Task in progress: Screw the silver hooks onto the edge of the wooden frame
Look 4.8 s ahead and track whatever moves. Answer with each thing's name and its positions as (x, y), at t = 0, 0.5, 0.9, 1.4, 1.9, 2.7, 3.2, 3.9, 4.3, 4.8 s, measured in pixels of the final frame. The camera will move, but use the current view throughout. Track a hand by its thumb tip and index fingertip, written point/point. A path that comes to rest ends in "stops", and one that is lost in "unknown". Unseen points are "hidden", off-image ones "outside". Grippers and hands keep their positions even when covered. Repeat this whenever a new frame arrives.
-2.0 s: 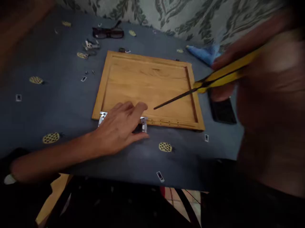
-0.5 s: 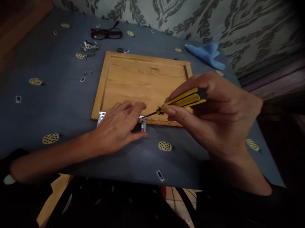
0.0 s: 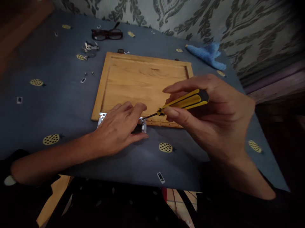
yellow and black screwdriver: (174, 105) (176, 109) (177, 109) (208, 98) (184, 105) (179, 105) (176, 107) (189, 104) (183, 107) (179, 107)
right hand: (158, 111)/(166, 99) (162, 119)/(165, 110) (159, 116)/(168, 110) (202, 88)/(194, 99) (170, 104)/(176, 108) (166, 106)/(171, 108) (163, 111)/(168, 106) (181, 103)/(182, 103) (173, 107)/(173, 107) (168, 108)/(171, 107)

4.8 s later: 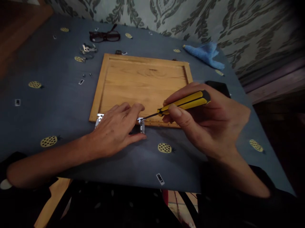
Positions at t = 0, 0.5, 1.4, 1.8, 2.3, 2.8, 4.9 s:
yellow and black screwdriver: (174, 106) (186, 101) (173, 111) (174, 111) (177, 105) (177, 102) (179, 99)
silver metal hook: (89, 58) (89, 58) (89, 58) (89, 58) (89, 58) (89, 58) (72, 52)
left hand: (144, 135)/(143, 113) (144, 134)/(143, 113) (143, 136)/(143, 113) (141, 124)/(138, 102) (94, 75)/(91, 75) (97, 82)/(98, 81) (76, 58)/(73, 51)
right hand: (164, 108)/(167, 107) (177, 100)/(177, 99) (163, 112)/(164, 110) (164, 109)/(165, 110) (169, 103)/(170, 107) (172, 100)/(171, 103) (177, 95)/(173, 101)

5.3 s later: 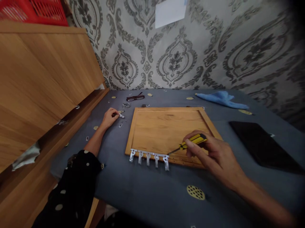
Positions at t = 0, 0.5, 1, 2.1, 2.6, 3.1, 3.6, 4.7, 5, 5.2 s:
yellow and black screwdriver: (187, 144) (188, 139) (168, 129) (152, 119) stops
silver metal hook: (121, 115) (121, 116) (122, 117) (147, 133) (173, 140) (169, 144) (146, 128) (122, 128) stops
left hand: (120, 114)/(119, 110) (120, 115)/(119, 112) (121, 117)/(120, 113) (148, 130)/(144, 125) (140, 129)/(141, 127) (138, 129)/(141, 128) (123, 116)/(125, 115) (120, 122)/(123, 122) (119, 121)/(121, 121) (122, 119)/(123, 119)
right hand: (186, 141)/(186, 145) (188, 133)/(188, 137) (163, 119)/(167, 124) (148, 138)/(151, 142) (175, 144)/(180, 151) (174, 150)/(175, 154) (150, 131)/(150, 135) (140, 126)/(139, 128) (156, 135)/(155, 135) (161, 141)/(159, 141)

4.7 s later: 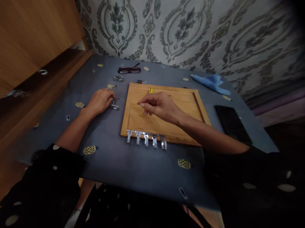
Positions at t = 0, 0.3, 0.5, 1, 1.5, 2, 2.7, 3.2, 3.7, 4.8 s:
small screw: hidden (111, 100) (115, 94) (166, 119) (168, 122) (170, 123) (170, 125) (166, 128) (152, 132) (147, 133)
left hand: (112, 98)/(114, 99) (110, 97)/(113, 98) (115, 95)/(117, 94) (165, 120)/(166, 115) (168, 123)/(168, 119) (161, 120)/(166, 116) (144, 143)/(147, 136) (143, 124)/(149, 123) (141, 119)/(142, 121) (139, 122)/(142, 124)
right hand: (140, 105)/(138, 107) (160, 116)/(158, 116) (166, 122)/(162, 122) (169, 125)/(162, 118) (169, 125)/(164, 121) (171, 124)/(169, 124) (169, 127)/(171, 125) (166, 129)/(166, 130) (152, 134)/(150, 130) (149, 137)/(145, 133)

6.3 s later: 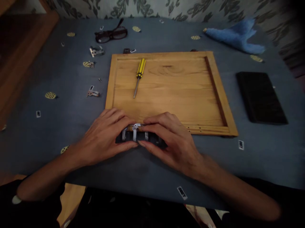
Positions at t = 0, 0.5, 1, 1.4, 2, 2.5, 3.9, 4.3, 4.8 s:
left hand: (138, 143)/(136, 127) (136, 144)/(138, 128) (135, 143)/(140, 129) (133, 141)/(140, 129) (132, 142)/(135, 129) (134, 142)/(136, 130) (115, 118)/(119, 112) (121, 128)/(131, 121) (111, 78)/(115, 79)
right hand: (141, 140)/(139, 132) (141, 142)/(138, 132) (141, 143)/(138, 132) (143, 141)/(139, 131) (142, 142)/(136, 128) (142, 141)/(136, 126) (143, 141)/(136, 128) (143, 141)/(136, 128) (147, 140)/(139, 128)

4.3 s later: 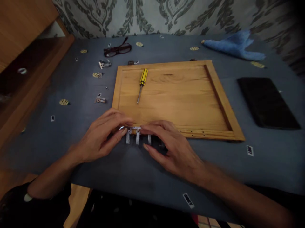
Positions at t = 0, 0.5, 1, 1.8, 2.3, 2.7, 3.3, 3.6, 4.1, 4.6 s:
yellow and black screwdriver: (142, 84) (142, 84) (139, 83) (126, 100) (134, 110) (135, 111) (136, 112) (136, 113) (131, 114) (132, 119)
left hand: (125, 131)/(135, 124) (117, 88)/(121, 89) (149, 76)/(145, 72) (133, 96)/(120, 60) (146, 111)/(138, 78) (147, 115)/(139, 78) (144, 118)/(153, 86) (143, 119)/(149, 84) (137, 121)/(135, 88) (144, 131)/(148, 99)

